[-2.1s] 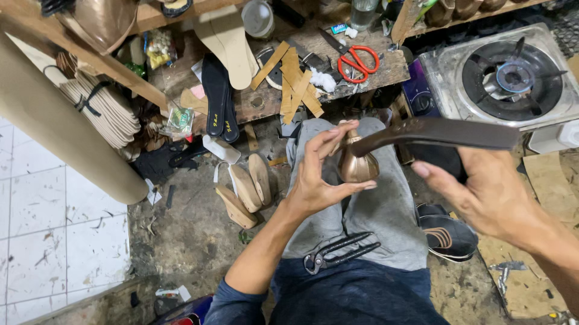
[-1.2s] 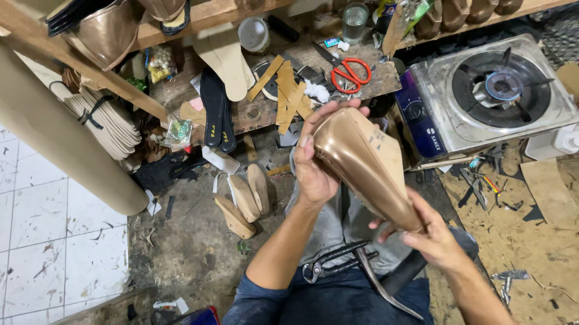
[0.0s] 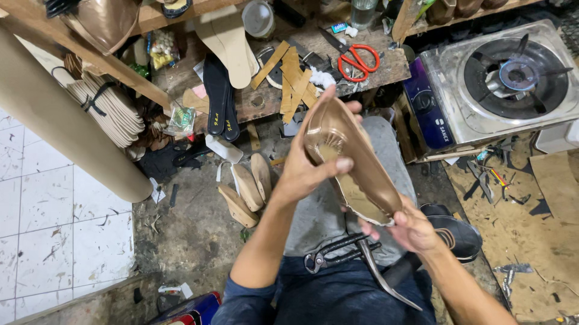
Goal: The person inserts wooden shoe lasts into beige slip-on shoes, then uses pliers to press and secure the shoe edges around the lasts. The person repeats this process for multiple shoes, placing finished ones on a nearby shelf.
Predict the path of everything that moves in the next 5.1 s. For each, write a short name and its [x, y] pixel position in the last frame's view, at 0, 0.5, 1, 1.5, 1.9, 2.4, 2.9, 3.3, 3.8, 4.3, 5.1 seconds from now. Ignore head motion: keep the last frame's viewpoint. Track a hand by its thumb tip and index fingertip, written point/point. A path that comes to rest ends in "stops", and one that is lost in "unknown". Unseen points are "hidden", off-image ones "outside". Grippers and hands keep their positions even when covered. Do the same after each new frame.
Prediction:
bronze shoe on a wooden last: [351, 162] [344, 143] [340, 153] [319, 120] [324, 121] [313, 111] [291, 111] [348, 151] [355, 164] [355, 163] [354, 143]
black metal pincers: [337, 252] [337, 252] [337, 252] [324, 255] [347, 194] [333, 181] [369, 57] [361, 53] [370, 53] stops
tan cardboard strip: hidden hidden hidden hidden hidden hidden hidden [291, 75] [294, 76] [342, 58] [500, 37]
left hand: [346, 165]/[331, 90] [365, 163]/[328, 94] [281, 148]/[267, 106] [337, 97]/[321, 81] [338, 119]/[326, 99] [319, 107]/[306, 92] [289, 94]/[282, 87] [382, 169]/[379, 136] [305, 146]/[303, 134] [327, 181]/[315, 153] [317, 140]/[308, 131]
right hand: [395, 216]/[362, 185] [378, 174]/[391, 135] [411, 158]/[378, 149] [326, 261]/[324, 248] [336, 201]/[334, 193] [331, 171]/[324, 175] [369, 73]/[370, 56] [349, 58]/[348, 52] [307, 89]/[296, 85] [383, 59]/[360, 46] [524, 49]/[517, 48]

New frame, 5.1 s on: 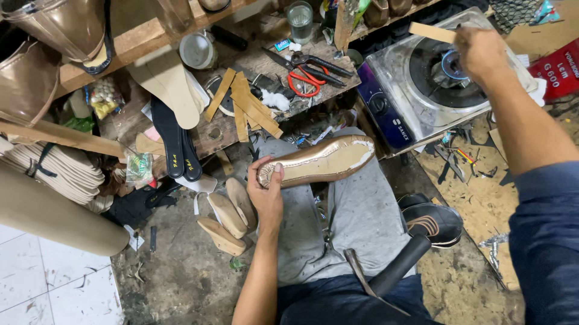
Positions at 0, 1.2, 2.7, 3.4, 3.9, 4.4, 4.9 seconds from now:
black-handled cobbler's hammer: [391, 274] [391, 274] [344, 182] [387, 160] [345, 178] [350, 210] [388, 277]
bronze shoe on a wooden last: [317, 162] [313, 158] [323, 149] [320, 150] [321, 149] [321, 149] [321, 171]
tan cardboard strip: [434, 33] [299, 160] [307, 155] [311, 152] [307, 151] [309, 152] hidden
left hand: [279, 167]/[269, 158] [263, 157]/[271, 147] [283, 156]/[274, 147] [281, 153]/[272, 145] [253, 157]/[272, 145] [255, 156]/[272, 147] [265, 180]/[265, 157]
right hand: [458, 41]/[452, 42] [333, 166]/[318, 150] [336, 194]/[341, 185] [372, 181]/[378, 177] [338, 193]/[342, 189] [309, 207]/[311, 201] [395, 241]/[397, 236]

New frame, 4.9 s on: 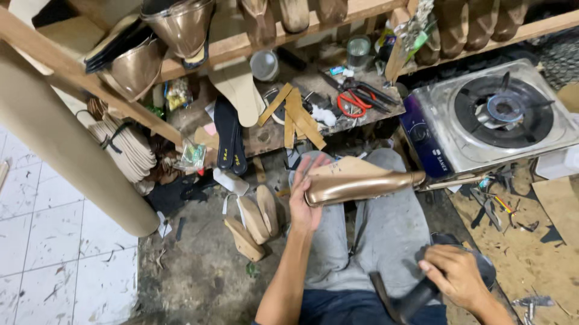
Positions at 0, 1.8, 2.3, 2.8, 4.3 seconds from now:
bronze shoe on a wooden last: [360, 181] outside outside outside hidden
bare wooden shoe last: [294, 13] [294, 13] [294, 13] [294, 13] [363, 170]
left hand: [307, 180]/[310, 160] [317, 199]/[323, 186] [322, 198]/[330, 185] [303, 92]/[296, 73] [338, 195]/[346, 156]
right hand: [424, 263]/[427, 259] outside outside [381, 210]/[374, 202] [389, 170]/[386, 161]

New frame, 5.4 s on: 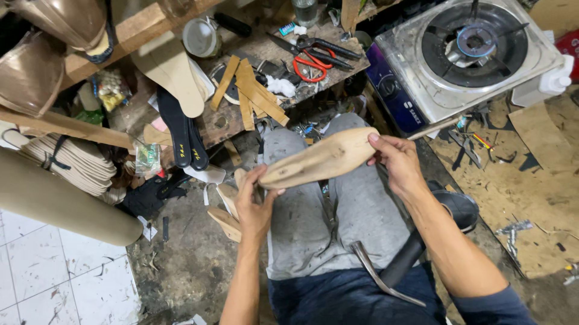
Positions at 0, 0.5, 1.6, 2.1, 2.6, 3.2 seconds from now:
nested stack of bronze shoe uppers: [455, 210] [438, 208] [525, 180] [439, 149] [423, 144] [420, 158]
left hand: [285, 191]/[267, 165] [280, 194]/[261, 164] [351, 214]/[348, 196] [359, 188]/[345, 170] [348, 199]/[340, 197] [340, 208]/[331, 202]
right hand: [372, 136]/[365, 142] [420, 161]/[418, 164] [522, 210]/[547, 191] [382, 206]/[399, 174] [471, 196]/[413, 152] [471, 193]/[427, 157]

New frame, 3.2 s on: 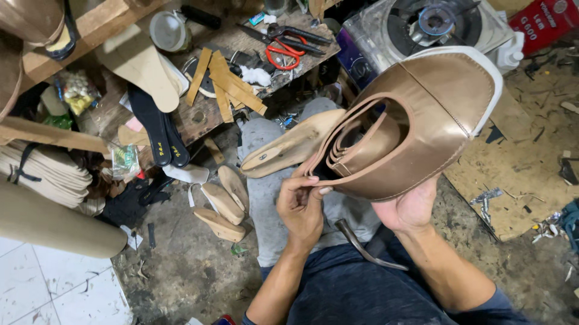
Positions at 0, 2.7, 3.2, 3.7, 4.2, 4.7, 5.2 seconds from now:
nested stack of bronze shoe uppers: [394, 131] [429, 184] [429, 184] [430, 185] [431, 185] [454, 155] [466, 128]
bronze shoe upper: [416, 122] outside [2, 33] [13, 29] [26, 23] stops
left hand: [323, 185]/[314, 181] [19, 37]/outside unknown
right hand: [441, 157]/[400, 129] [400, 182]/[409, 172] [398, 182]/[407, 170] [397, 183]/[405, 169] [407, 185]/[413, 170] [443, 164]/[458, 147] [389, 170]/[416, 140]

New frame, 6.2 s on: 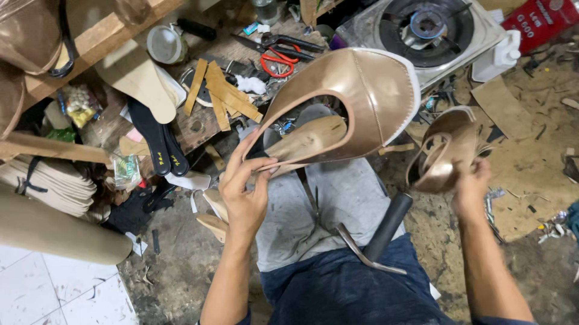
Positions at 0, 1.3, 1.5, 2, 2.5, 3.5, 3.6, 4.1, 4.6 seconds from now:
bare wooden shoe last: [306, 143] [306, 143] [306, 143] [290, 152] [299, 150] [305, 158] stops
nested stack of bronze shoe uppers: [445, 152] [411, 186] stops
bronze shoe upper: [339, 107] [302, 142] [305, 143] [303, 145] [306, 147] [377, 41] [388, 23] outside [477, 2]
left hand: [271, 167]/[273, 160] [248, 184]/[242, 168] [249, 180]/[245, 164] [253, 181]/[244, 163] [253, 181]/[248, 164] [315, 82]/[308, 76] [340, 48]/[336, 43] [408, 14]/[409, 7] [418, 32]/[423, 23]
right hand: [460, 157]/[467, 154] [341, 116]/[353, 117] [346, 115]/[354, 118] [351, 112]/[350, 115] [357, 115]/[360, 119] [338, 168]/[334, 159] [330, 176]/[326, 169] stops

